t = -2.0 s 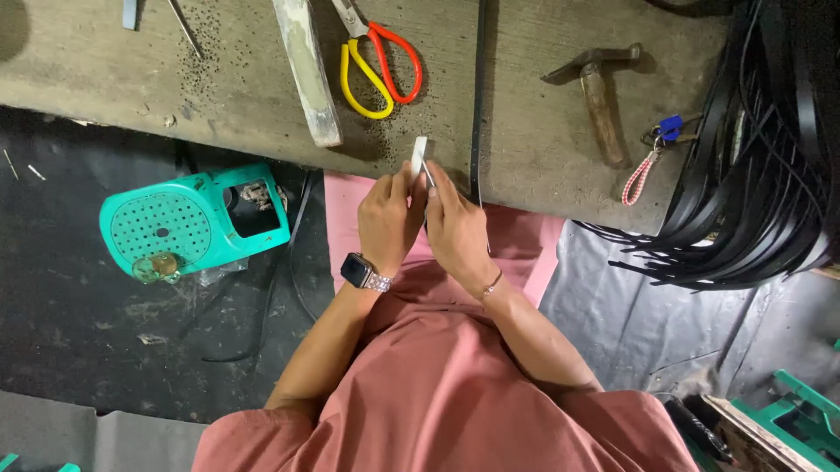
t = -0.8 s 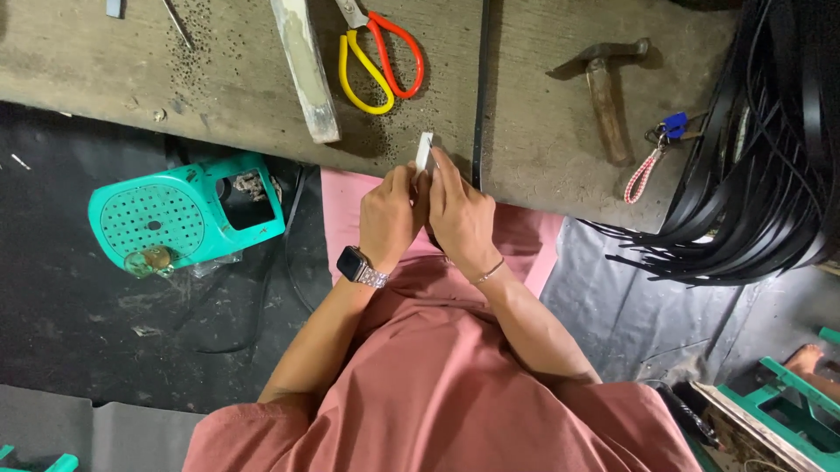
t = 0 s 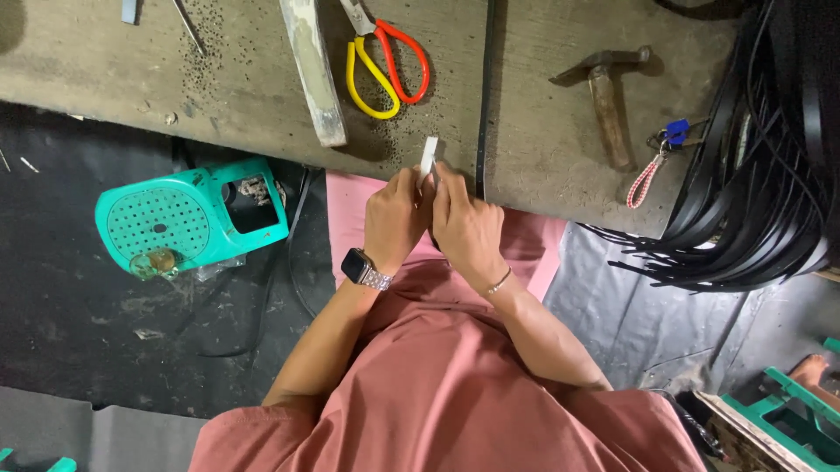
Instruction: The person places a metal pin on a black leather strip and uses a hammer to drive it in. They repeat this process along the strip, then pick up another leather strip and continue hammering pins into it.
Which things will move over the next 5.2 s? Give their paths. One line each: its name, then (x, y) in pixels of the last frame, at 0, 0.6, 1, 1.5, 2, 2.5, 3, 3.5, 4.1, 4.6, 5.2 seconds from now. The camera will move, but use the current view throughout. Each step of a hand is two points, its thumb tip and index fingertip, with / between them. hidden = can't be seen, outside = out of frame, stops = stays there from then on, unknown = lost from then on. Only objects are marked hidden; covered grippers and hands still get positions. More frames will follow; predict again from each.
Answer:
white wax stick: (428, 157) (430, 156) (429, 157) (428, 157) (429, 157) (427, 157) (324, 141) (276, 106) stops
thin metal pin: hidden hidden hidden hidden hidden hidden (484, 146) (511, 164) (472, 204) stops
left hand: (427, 180)/(416, 190) (428, 181)/(418, 189) (427, 179)/(417, 188) (428, 181)/(418, 188) (428, 180)/(419, 187) (427, 183)/(418, 186) (327, 168)/(324, 166) (255, 139)/(256, 130) (466, 182)/(472, 183) (465, 187)/(483, 188) (463, 189)/(476, 189)
right hand: (440, 188)/(434, 169) (436, 177)/(433, 163) (436, 183)/(434, 169) (437, 180)/(440, 174) (438, 176)/(440, 167) (434, 169)/(433, 160) (498, 164)/(475, 162) (525, 175)/(498, 182) (488, 209)/(462, 223) stops

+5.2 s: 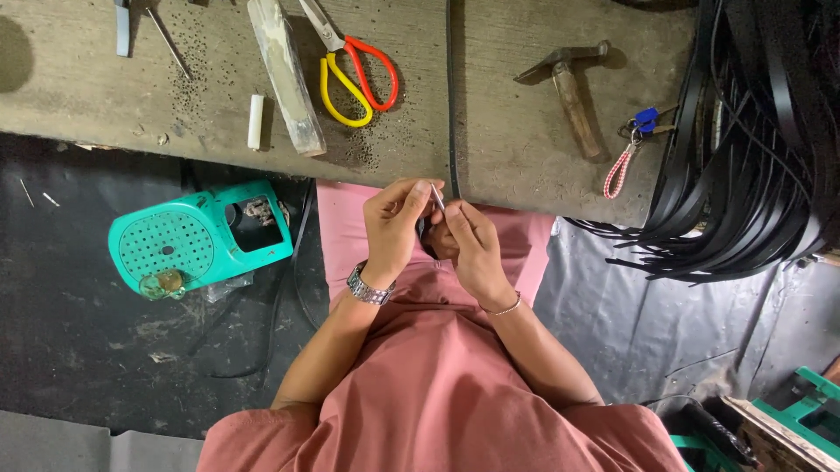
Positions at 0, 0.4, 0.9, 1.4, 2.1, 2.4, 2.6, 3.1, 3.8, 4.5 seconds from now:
thin metal pin: (438, 201) (438, 208) (486, 185) (525, 186) (508, 162) (432, 187) (402, 187) (415, 152) (432, 110) (427, 110)
black leather strip: (451, 109) (451, 109) (451, 109) (459, 114) stops
left hand: (429, 183)/(442, 182) (433, 188)/(444, 191) (441, 184)/(444, 170) (456, 183)/(463, 183) (437, 195)/(431, 216) (438, 187)/(432, 192) (394, 173)/(405, 178) (405, 140)/(413, 144) (423, 97)/(431, 97) (419, 95)/(424, 98)
right hand: (456, 207)/(435, 223) (448, 216)/(437, 231) (489, 193)/(491, 174) (513, 181)/(505, 166) (508, 149)/(488, 168) (435, 195)/(446, 211) (436, 180)/(435, 162) (448, 183)/(464, 136) (446, 183)/(468, 110) (444, 180)/(454, 121)

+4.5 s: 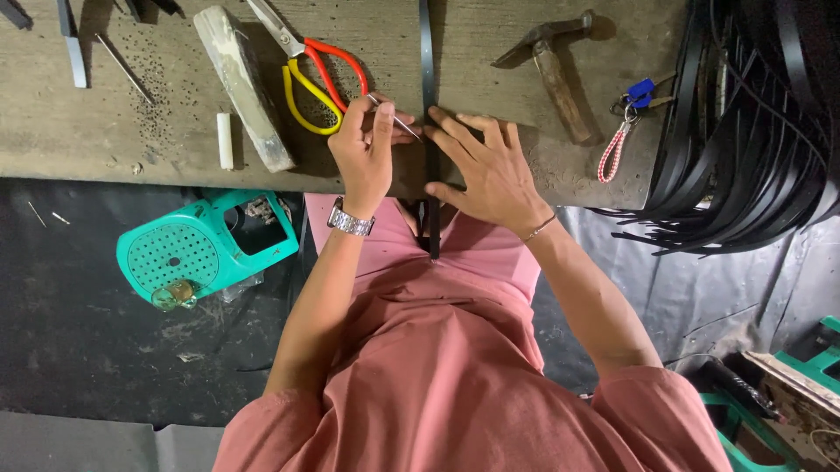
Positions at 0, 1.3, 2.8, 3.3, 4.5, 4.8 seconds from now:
thin metal pin: (395, 118) (421, 127) (433, 139) (429, 132) (419, 127) (430, 133)
wooden-handled hammer: (555, 76) (555, 76) (539, 129) (550, 102) stops
left hand: (383, 105)/(390, 104) (427, 126)/(429, 124) (435, 141)/(437, 147) (432, 138)/(434, 143) (426, 126)/(427, 133) (427, 142)/(434, 139)
right hand: (421, 190)/(424, 126) (428, 177)/(433, 127) (522, 148)/(543, 134) (440, 151)/(431, 110) (424, 179)/(438, 132) (534, 111)/(560, 84)

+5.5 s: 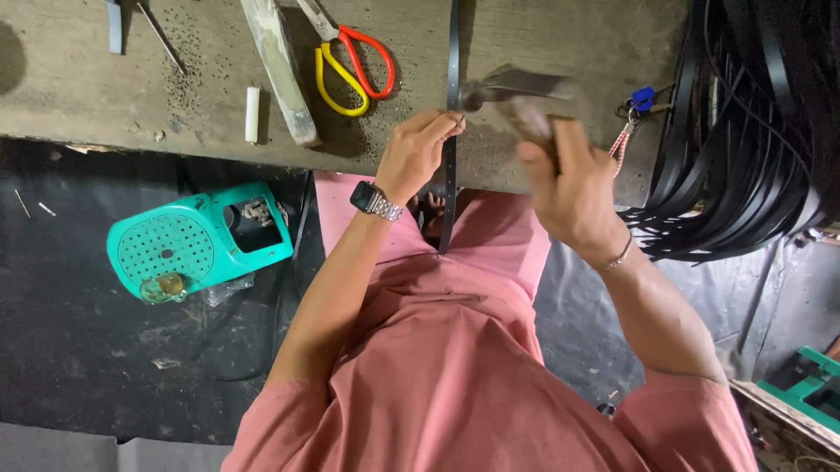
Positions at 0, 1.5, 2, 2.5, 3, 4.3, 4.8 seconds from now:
thin metal pin: (461, 119) (440, 100) (443, 101) (452, 110) (460, 116) (432, 103) (438, 98)
wooden-handled hammer: (534, 127) (569, 81) (569, 81) (567, 88) (518, 123) (566, 91) (566, 91)
left hand: (457, 126)/(458, 131) (441, 95)/(448, 105) (445, 103)/(451, 109) (448, 121)/(458, 116) (448, 120)/(458, 123) (437, 102)/(436, 109) (445, 100)/(445, 104)
right hand: (529, 151)/(542, 143) (448, 150)/(459, 109) (447, 151)/(461, 112) (555, 97)/(577, 88) (505, 143)/(523, 139) (443, 152)/(452, 111) (440, 159)/(458, 113)

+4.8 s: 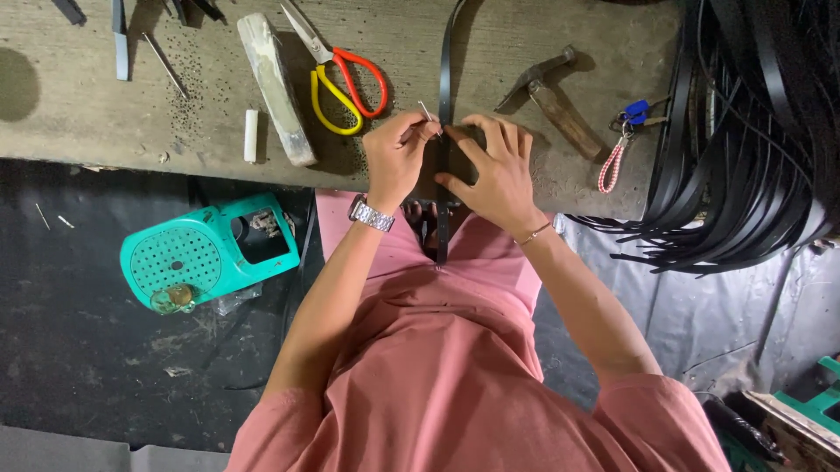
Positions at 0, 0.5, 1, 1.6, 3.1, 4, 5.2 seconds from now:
thin metal pin: (429, 118) (433, 118) (438, 119) (447, 129) (427, 114) (437, 121) (448, 128)
wooden-handled hammer: (555, 109) (555, 109) (555, 109) (554, 105) (561, 101) (561, 101) (534, 148)
left hand: (436, 119)/(435, 123) (438, 118)/(439, 123) (444, 122)/(442, 129) (444, 130)/(448, 136) (431, 119)/(436, 131) (437, 125)/(443, 126) (450, 134)/(447, 139)
right hand: (433, 176)/(449, 131) (432, 181)/(450, 133) (431, 181)/(453, 137) (550, 118)/(560, 131) (436, 156)/(445, 124) (433, 174)/(452, 133) (518, 167)/(536, 163)

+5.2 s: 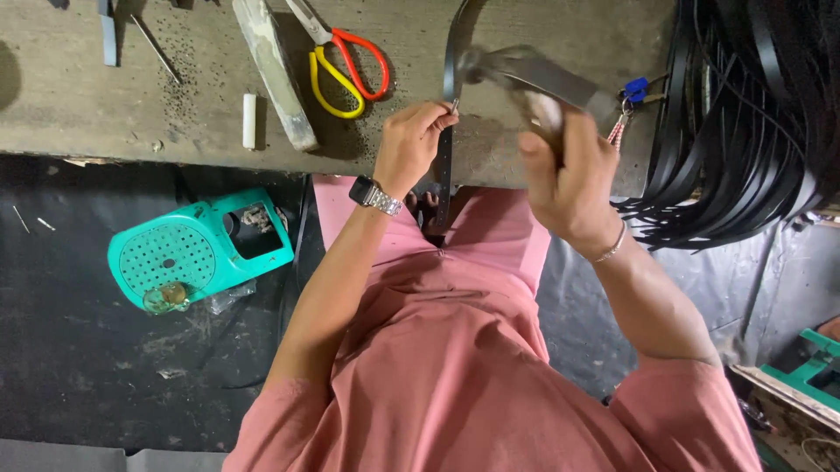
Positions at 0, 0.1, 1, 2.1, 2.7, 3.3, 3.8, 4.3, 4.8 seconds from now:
thin metal pin: (454, 108) (454, 107) (443, 98) (444, 101) (457, 111) (457, 112) (456, 110) (436, 89) (413, 68)
wooden-handled hammer: (549, 121) (538, 122) (557, 81) (557, 81) (562, 81) (544, 121) (557, 86) (550, 82) (550, 82)
left hand: (456, 113)/(453, 119) (455, 114)/(452, 117) (448, 103)/(445, 116) (450, 105)/(451, 113) (455, 124)/(455, 118) (455, 121)/(455, 124) (457, 117)/(453, 124) (442, 100)/(444, 110) (415, 101)/(407, 87)
right hand: (534, 139)/(549, 136) (516, 135)/(534, 131) (445, 139)/(453, 99) (442, 157)/(457, 110) (555, 91)/(577, 81) (535, 140)/(544, 140) (545, 97)/(567, 83) (442, 139)/(458, 100) (444, 133)/(453, 118)

